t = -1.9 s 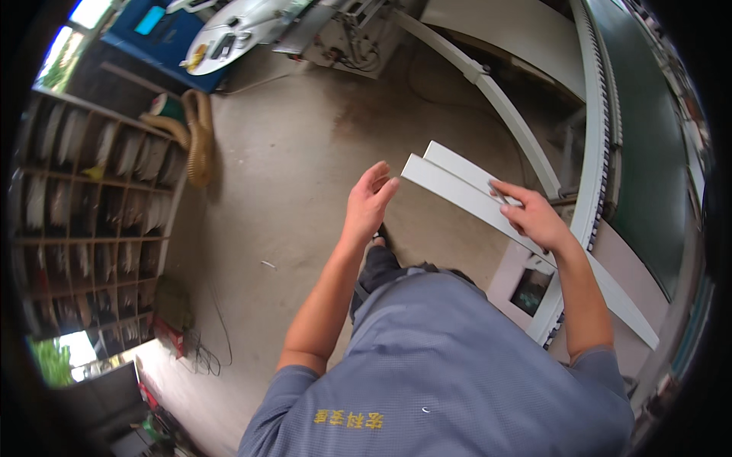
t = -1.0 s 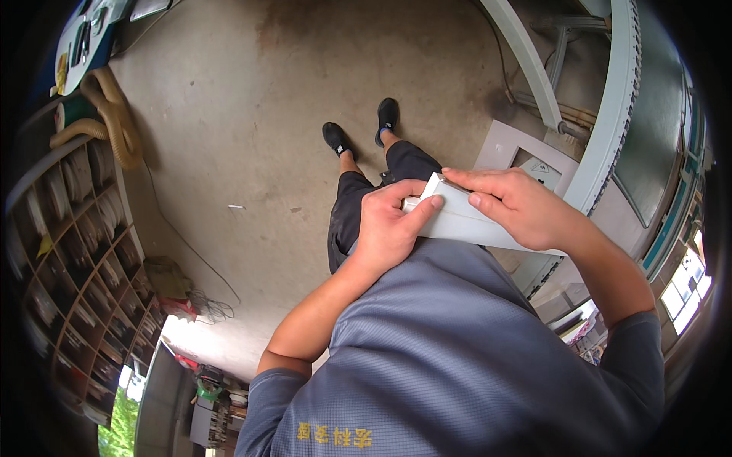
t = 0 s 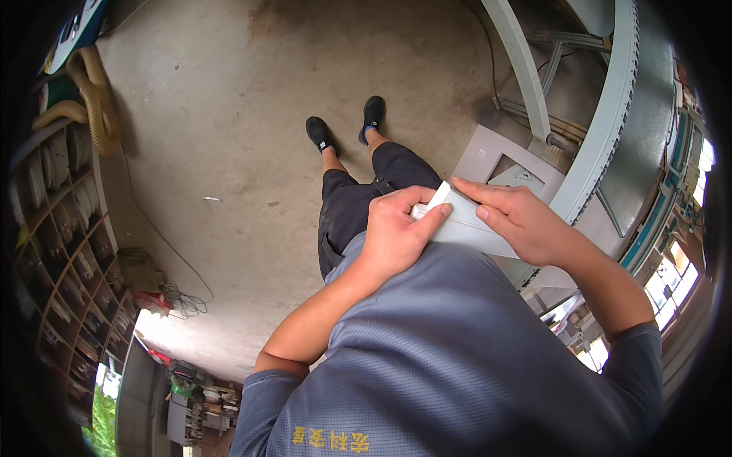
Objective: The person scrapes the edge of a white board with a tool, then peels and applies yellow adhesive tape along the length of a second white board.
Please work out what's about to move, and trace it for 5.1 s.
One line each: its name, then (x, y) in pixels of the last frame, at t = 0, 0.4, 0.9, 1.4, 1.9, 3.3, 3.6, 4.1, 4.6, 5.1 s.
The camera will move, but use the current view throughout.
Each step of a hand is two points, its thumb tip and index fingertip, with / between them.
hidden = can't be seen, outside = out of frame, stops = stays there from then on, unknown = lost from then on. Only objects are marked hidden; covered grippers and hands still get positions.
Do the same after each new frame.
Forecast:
long white board: (463, 213) (461, 210) (461, 209) (528, 219) (574, 281) outside outside outside (583, 289) (571, 279)
long white board: (471, 239) (471, 239) (471, 239) (471, 239) (471, 239) outside outside (563, 397) (557, 278) (557, 281)
flat dark metal scraper: (463, 193) (461, 191) (463, 189) (547, 214) (352, 324) outside outside (441, 332) (420, 223) (421, 219)
left hand: (446, 206)/(441, 200) (444, 207)/(440, 200) (444, 204)/(440, 201) (425, 163)/(432, 159) (403, 175)/(439, 220) outside outside (448, 353)/(442, 393) (464, 184)/(496, 175) (448, 195)/(490, 181)
right hand: (480, 207)/(457, 182) (478, 205)/(456, 178) (481, 201)/(457, 178) (543, 221)/(547, 191) (362, 321)/(374, 304) outside outside (476, 343)/(488, 333) (452, 216)/(465, 227) (461, 211)/(477, 227)

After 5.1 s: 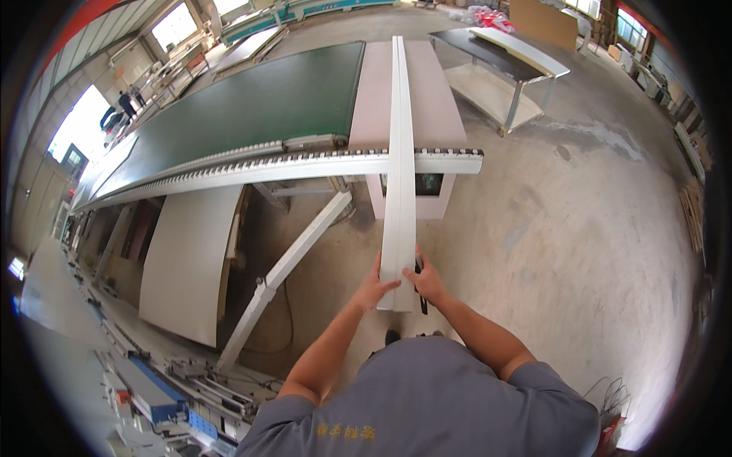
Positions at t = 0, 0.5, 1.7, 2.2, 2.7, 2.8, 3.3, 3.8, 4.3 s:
long white board: (395, 166) (393, 188) stops
long white board: (407, 166) (406, 199) stops
flat dark metal scraper: (422, 288) (427, 326) outside stops
roll of yellow tape: hidden outside outside outside outside outside (458, 370) (444, 269) (424, 235)
left hand: (399, 281)/(382, 251) (389, 341)/(390, 347) outside outside outside outside (469, 390)/(444, 375) (441, 302)/(430, 288) (417, 263)/(412, 255)
right hand: (404, 269)/(414, 244) (419, 303)/(407, 304) (421, 366)/(422, 363) (350, 433)/(344, 428) outside outside (462, 392)/(465, 385) (449, 293)/(445, 289) (434, 254)/(427, 251)

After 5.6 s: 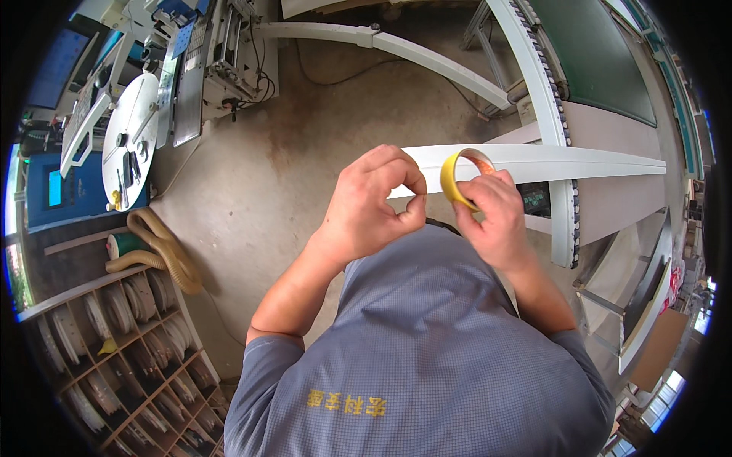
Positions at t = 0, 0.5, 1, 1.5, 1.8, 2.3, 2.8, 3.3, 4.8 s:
long white board: (547, 154) (547, 154) (547, 154) (547, 154) (547, 154) (547, 154) (547, 154) (547, 154) (628, 259)
long white board: (547, 171) (547, 171) (547, 171) (547, 171) (534, 172) (523, 154) (523, 154) (523, 154) (636, 278)
roll of yellow tape: (468, 178) (439, 166) (436, 204) (487, 199) (501, 192) (479, 196) (486, 188) (501, 155) (581, 320)
left hand: (421, 196)/(422, 184) (403, 177)/(404, 166) (397, 201)/(377, 187) (383, 196)/(375, 177) (391, 199)/(383, 178) (404, 186)/(395, 151) (371, 205)/(371, 208) (383, 181)/(364, 170) (538, 302)/(530, 299)
right hand: (456, 206)/(458, 199) (431, 197)/(430, 184) (451, 223)/(452, 214) (480, 201)/(484, 202) (501, 191)/(509, 196) (493, 205)/(498, 202) (489, 191)/(496, 189) (488, 157)/(491, 146) (589, 315)/(588, 311)

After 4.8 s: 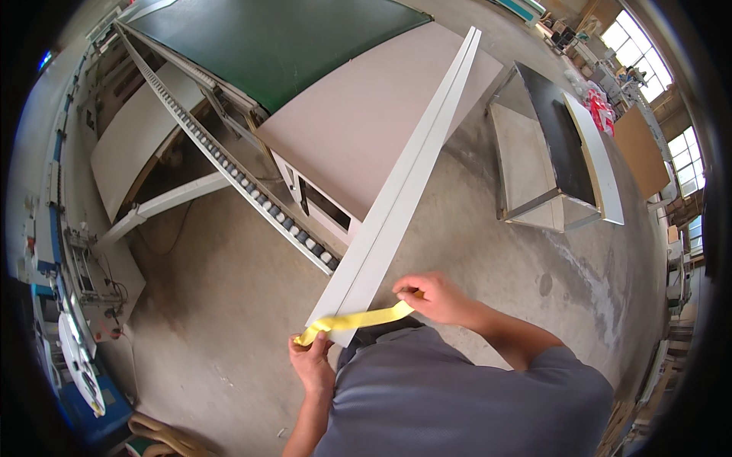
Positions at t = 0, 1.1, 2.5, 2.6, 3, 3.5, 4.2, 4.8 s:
long white board: (400, 181) (429, 140) (383, 209) stops
long white board: (416, 190) (442, 141) (391, 218) stops
roll of yellow tape: (409, 302) (348, 337) (341, 321) (354, 331) (336, 368) (370, 348) (377, 258) (373, 255)
left hand: (319, 332)/(306, 335) (334, 340)/(325, 343) (362, 357)/(357, 359) (357, 368)/(352, 371) (358, 389)/(354, 392) (344, 416)/(338, 427) (338, 324)/(336, 330) (337, 321)/(337, 328)
right hand: (400, 294)/(396, 290) (434, 171)/(411, 161) (375, 332)/(349, 322) (369, 333)/(345, 316) (401, 226)/(394, 199) (389, 351)/(369, 349) (376, 261)/(380, 251) (371, 257)/(375, 248)

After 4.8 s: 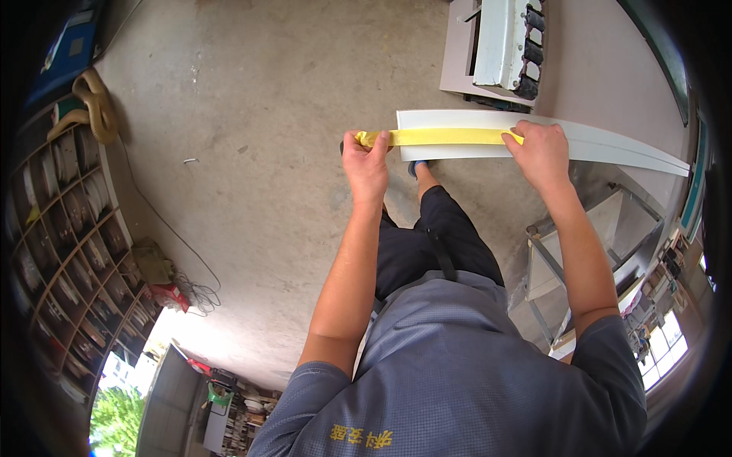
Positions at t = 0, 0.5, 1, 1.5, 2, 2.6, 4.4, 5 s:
long white board: (574, 131) (574, 131) (574, 131) (574, 131) (574, 131) (574, 131) (538, 126) (583, 132)
long white board: (574, 151) (574, 151) (574, 151) (574, 151) (574, 151) (574, 151) (545, 145) (582, 150)
roll of yellow tape: (515, 137) (515, 144) (517, 140) (515, 133) (514, 132) (513, 151) (506, 152) (516, 155)
left hand: (383, 130)/(372, 135) (385, 138)/(374, 143) (390, 135)/(371, 134) (397, 130)/(370, 131) (399, 130)/(368, 130) (396, 130)/(365, 129) (453, 128)/(467, 118) (422, 145)/(402, 107)
right hand: (507, 135)/(518, 134) (509, 145)/(519, 140) (508, 141)/(521, 141) (502, 135)/(517, 135) (502, 134)/(513, 127) (437, 174)/(423, 134) (433, 152)/(424, 105) (503, 176)/(508, 150)

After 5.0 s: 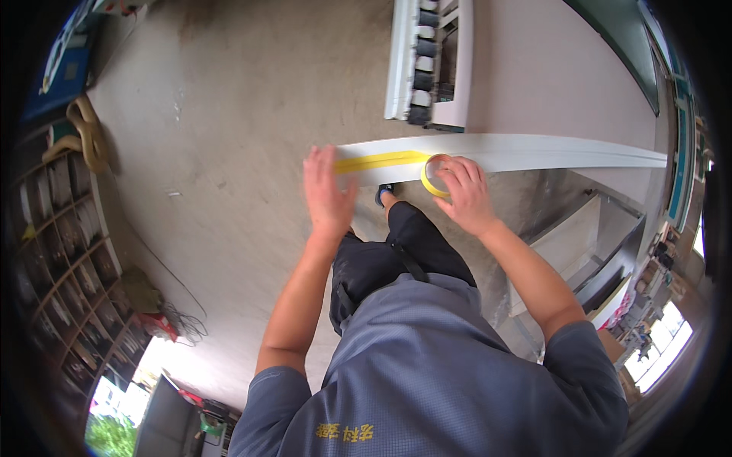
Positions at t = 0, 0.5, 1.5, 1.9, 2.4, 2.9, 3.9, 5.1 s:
long white board: (515, 143) (542, 145) (564, 146) (564, 146) (564, 146) (564, 146) (564, 146) (600, 144)
long white board: (515, 161) (541, 162) (560, 163) (560, 163) (560, 163) (560, 163) (560, 163) (596, 156)
roll of yellow tape: (440, 176) (487, 166) (618, 169) (622, 175) (607, 153) stops
left hand: (356, 177)/(334, 146) (372, 179)/(374, 134) (549, 177)/(558, 135) (548, 165)/(563, 134) (545, 168)/(565, 149) (545, 167)/(563, 149) (387, 169)/(354, 158) unknown
right hand: (436, 197)/(436, 172) (486, 177)/(480, 159) (620, 172)/(620, 162) (622, 176)/(622, 174) (604, 155)/(606, 154) (603, 154)/(605, 153) (601, 154)/(606, 156) (619, 164)/(626, 142)

